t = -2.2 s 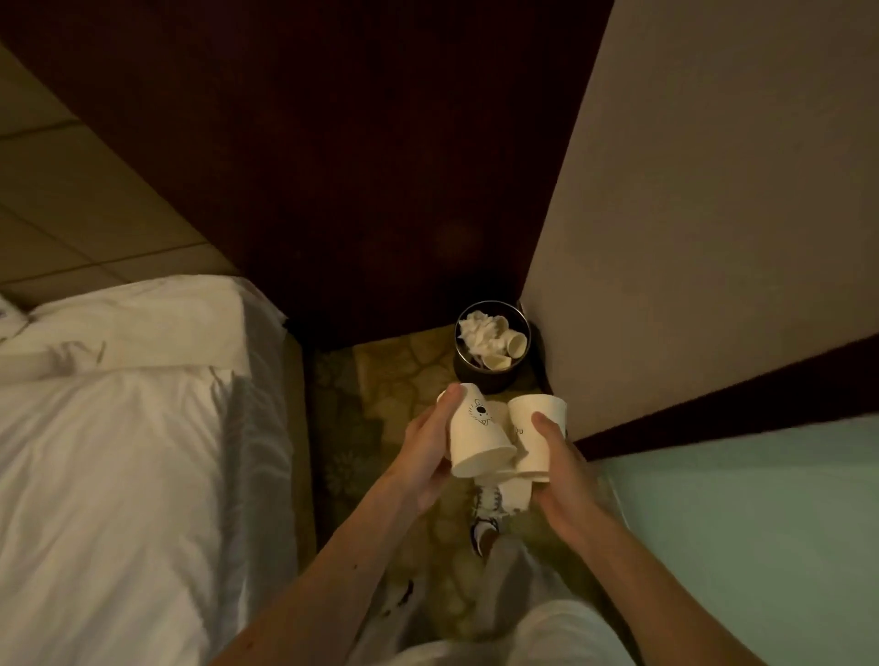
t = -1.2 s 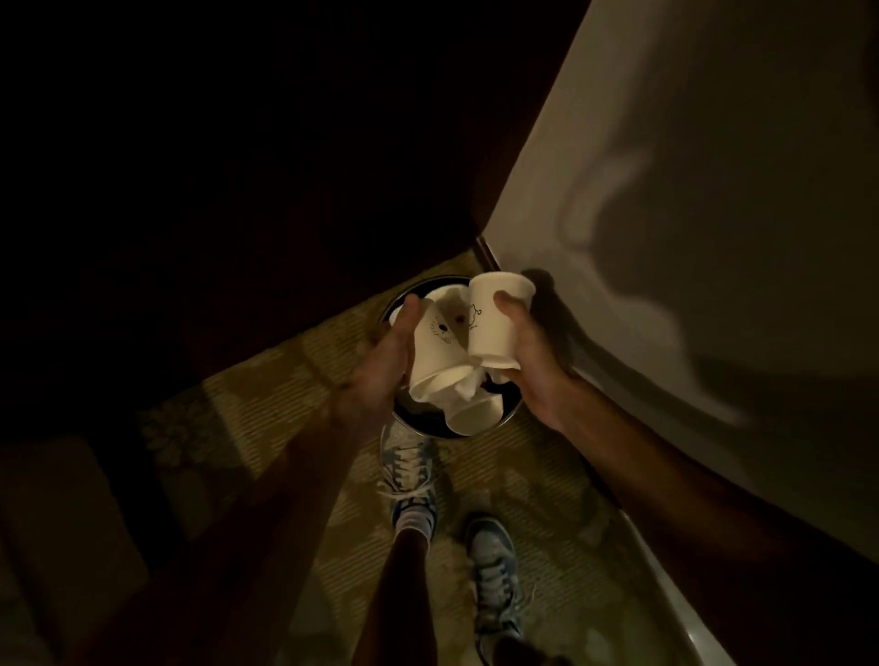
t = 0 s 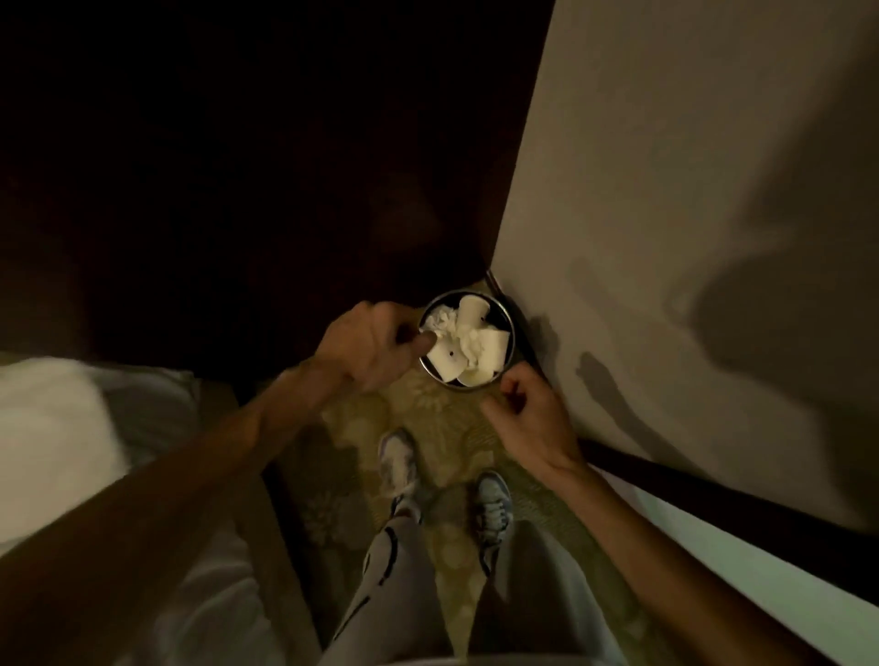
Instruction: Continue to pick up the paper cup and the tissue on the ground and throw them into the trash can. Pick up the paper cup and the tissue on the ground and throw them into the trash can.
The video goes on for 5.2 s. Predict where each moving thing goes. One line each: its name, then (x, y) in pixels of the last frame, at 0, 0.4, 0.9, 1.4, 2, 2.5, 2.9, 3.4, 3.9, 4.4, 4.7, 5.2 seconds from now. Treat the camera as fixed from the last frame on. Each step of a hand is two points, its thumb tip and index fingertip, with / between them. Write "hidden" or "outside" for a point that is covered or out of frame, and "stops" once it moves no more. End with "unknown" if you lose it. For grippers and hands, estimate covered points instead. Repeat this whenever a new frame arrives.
right hand: (477, 403)/(498, 404) outside unknown

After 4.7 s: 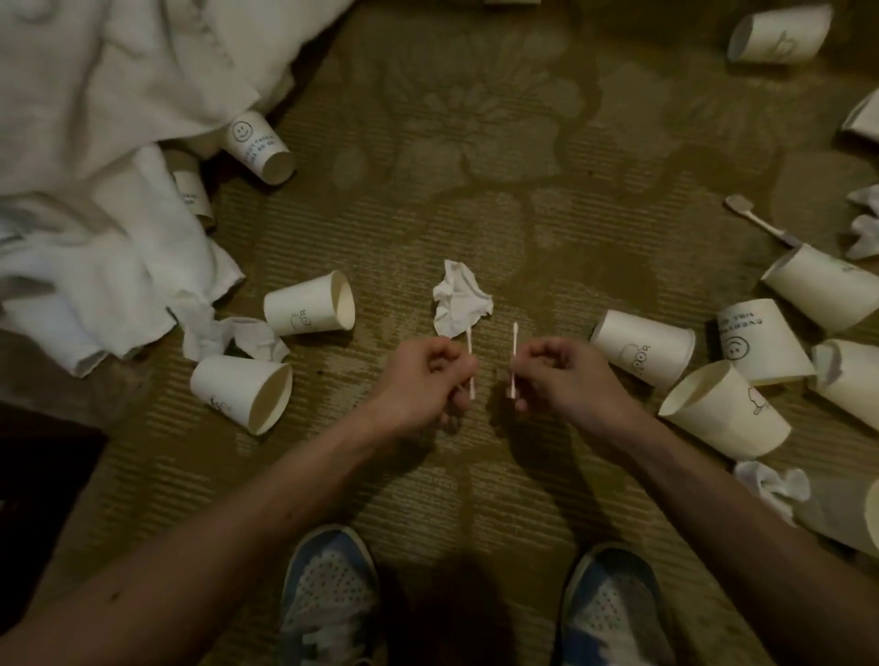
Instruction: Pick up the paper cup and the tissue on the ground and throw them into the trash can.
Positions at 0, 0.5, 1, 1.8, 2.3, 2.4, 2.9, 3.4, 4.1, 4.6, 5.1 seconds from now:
cotton swab: (471, 363) (480, 346) (487, 345) (500, 356) (385, 350) (375, 349) (390, 360) (387, 339) hidden hidden hidden
cotton swab: (514, 361) (485, 345) (495, 337) (505, 353) (390, 344) (381, 345) (393, 354) (391, 330) hidden hidden hidden
small crumpled white tissue: (460, 298) (460, 298) (460, 298) (455, 339) (396, 388) (400, 388) (419, 385) (411, 357) hidden hidden hidden
long crumpled white tissue: (227, 334) (227, 334) (227, 334) (227, 334) (227, 334) (227, 334) (258, 338) (282, 295) (377, 290) (361, 258) (358, 262)
smiley-face paper cup: (188, 189) (188, 189) (188, 189) (188, 189) (188, 189) (188, 189) (188, 189) (188, 189) (188, 189) (188, 189) (205, 206)
left hand: (471, 360)/(476, 371) (477, 341)/(492, 353) (493, 343)/(494, 365) (465, 333)/(457, 319) (417, 403)/(405, 384) (398, 397)/(398, 374) (279, 336)/(249, 324) (273, 272)/(252, 263) (344, 257)/(353, 243) (156, 126)/(158, 83) (169, 182)/(125, 170)
right hand: (507, 364)/(504, 369) (477, 338)/(469, 337) (487, 321)/(470, 334) (492, 337)/(477, 342) (374, 357)/(353, 371) (373, 360)/(354, 381) (392, 360)/(385, 368) (369, 289)/(367, 334) (341, 227)/(321, 259) (331, 213)/(327, 236) (331, 220)/(328, 241)

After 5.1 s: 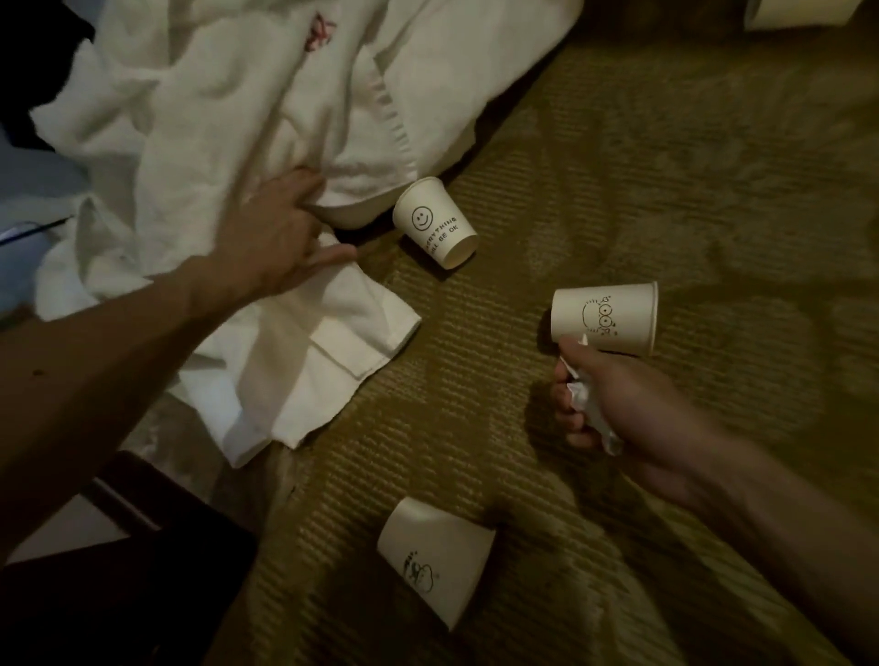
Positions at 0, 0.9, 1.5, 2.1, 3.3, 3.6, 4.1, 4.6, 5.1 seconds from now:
long crumpled white tissue: (591, 408) (577, 400) (602, 397) (657, 410) hidden hidden hidden hidden hidden
smiley-face paper cup: (392, 302) (454, 379) (538, 354) (610, 364) hidden hidden hidden hidden hidden
smiley-face paper cup: (435, 222) (435, 222) (435, 222) (490, 247) hidden hidden hidden hidden hidden
left hand: (350, 264)/(307, 248) (471, 340)/(503, 278) (492, 224)/(493, 229) (522, 245)/(480, 262) unknown
right hand: (553, 342)/(552, 376) (544, 333)/(526, 379) (543, 331)/(520, 336) (620, 331)/(581, 351) unknown

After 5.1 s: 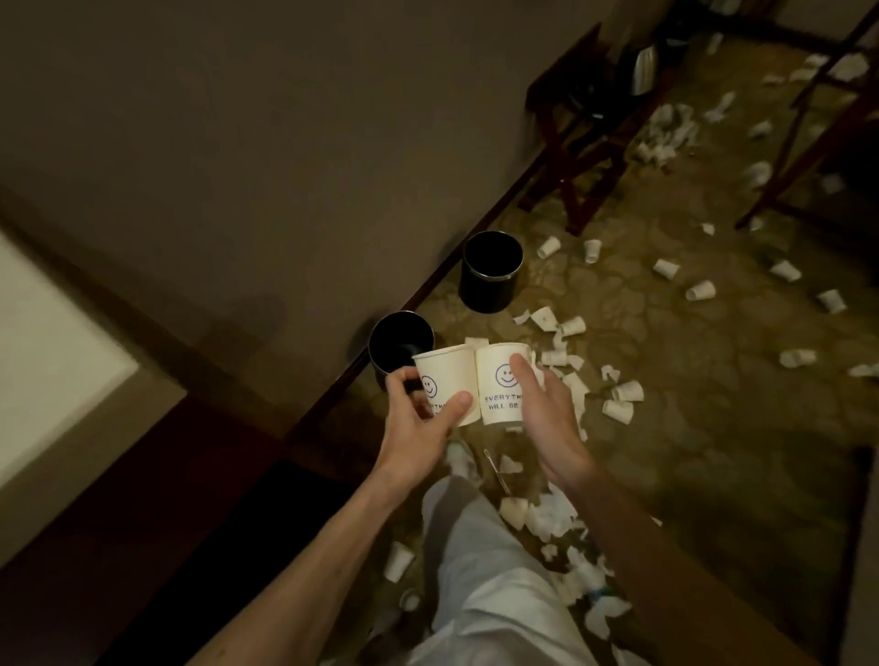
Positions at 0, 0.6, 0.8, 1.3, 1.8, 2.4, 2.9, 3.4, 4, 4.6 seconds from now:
long crumpled white tissue: hidden (440, 335) (437, 343) (431, 359) (403, 353) (403, 353) (403, 353) hidden hidden hidden
smiley-face paper cup: (503, 383) (418, 307) (412, 314) (409, 341) (406, 331) hidden hidden hidden hidden hidden
smiley-face paper cup: (449, 384) (388, 307) (388, 318) (389, 346) (391, 337) hidden hidden hidden hidden hidden
left hand: (468, 395)/(427, 370) (395, 306)/(378, 321) (395, 317)/(381, 330) (392, 340)/(386, 356) (384, 344)/(379, 354) (478, 373)/(467, 372) outside outside outside outside
right hand: (513, 361)/(512, 370) (419, 295)/(433, 296) (412, 305)/(426, 304) (402, 330)/(416, 334) (409, 333)/(412, 331) (484, 452)/(495, 451) outside outside outside outside

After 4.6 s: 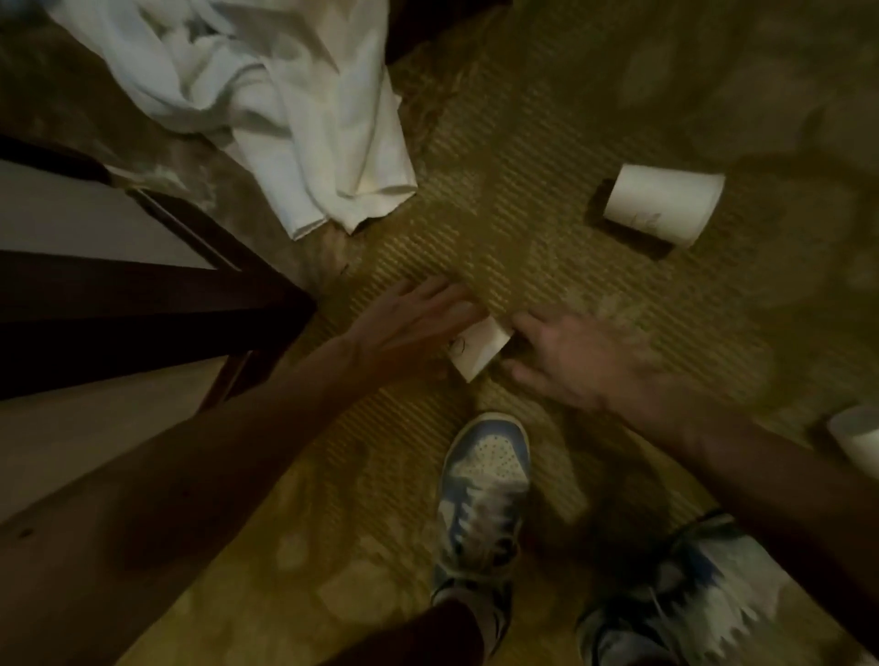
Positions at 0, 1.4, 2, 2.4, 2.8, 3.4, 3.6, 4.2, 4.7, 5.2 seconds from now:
paper cup with cartoon face: (663, 205) (825, 189) outside outside outside outside hidden hidden hidden hidden
paper cup with dark doodle: (474, 345) (663, 199) outside outside outside outside hidden hidden hidden hidden
white paper cup with line drawing: (857, 435) (857, 435) (857, 435) (863, 460) outside outside hidden hidden hidden hidden
left hand: (447, 369)/(480, 305) (710, 189)/(663, 226) outside outside outside unknown
right hand: (497, 359)/(497, 314) (875, 149)/(779, 172) outside outside outside unknown

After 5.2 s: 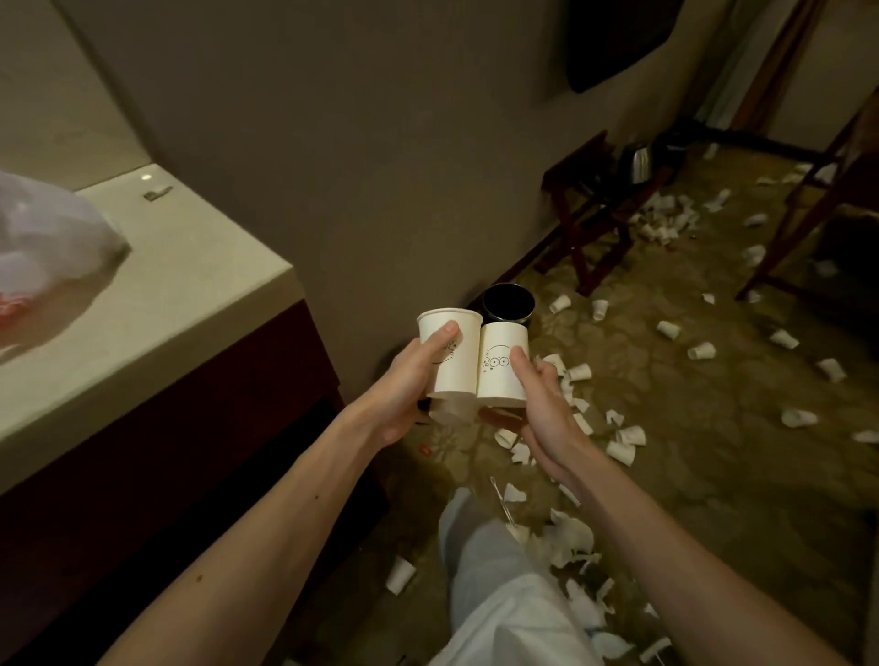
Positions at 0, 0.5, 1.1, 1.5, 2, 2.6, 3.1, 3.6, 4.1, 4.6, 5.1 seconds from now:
paper cup with cartoon face: (503, 363) (482, 338) (440, 355) (430, 377) (436, 378) (436, 378) hidden hidden hidden hidden hidden
paper cup with dark doodle: (455, 408) (458, 343) (430, 352) (419, 373) hidden hidden hidden hidden hidden hidden hidden
white paper cup with line drawing: (449, 353) (448, 334) (415, 357) (411, 371) (416, 381) (416, 381) hidden hidden hidden hidden hidden
left hand: (457, 324)/(466, 342) (456, 290)/(455, 310) (421, 322)/(430, 335) (420, 349)/(420, 366) (427, 356)/(420, 359) (481, 445)/(467, 446) (419, 646)/(402, 651) outside outside outside outside/(340, 663)
right hand: (508, 351)/(508, 358) (490, 317)/(484, 320) (444, 335)/(443, 337) (431, 348)/(433, 359) (445, 368)/(447, 369) (488, 495)/(500, 492) (459, 653)/(464, 630) outside outside outside outside

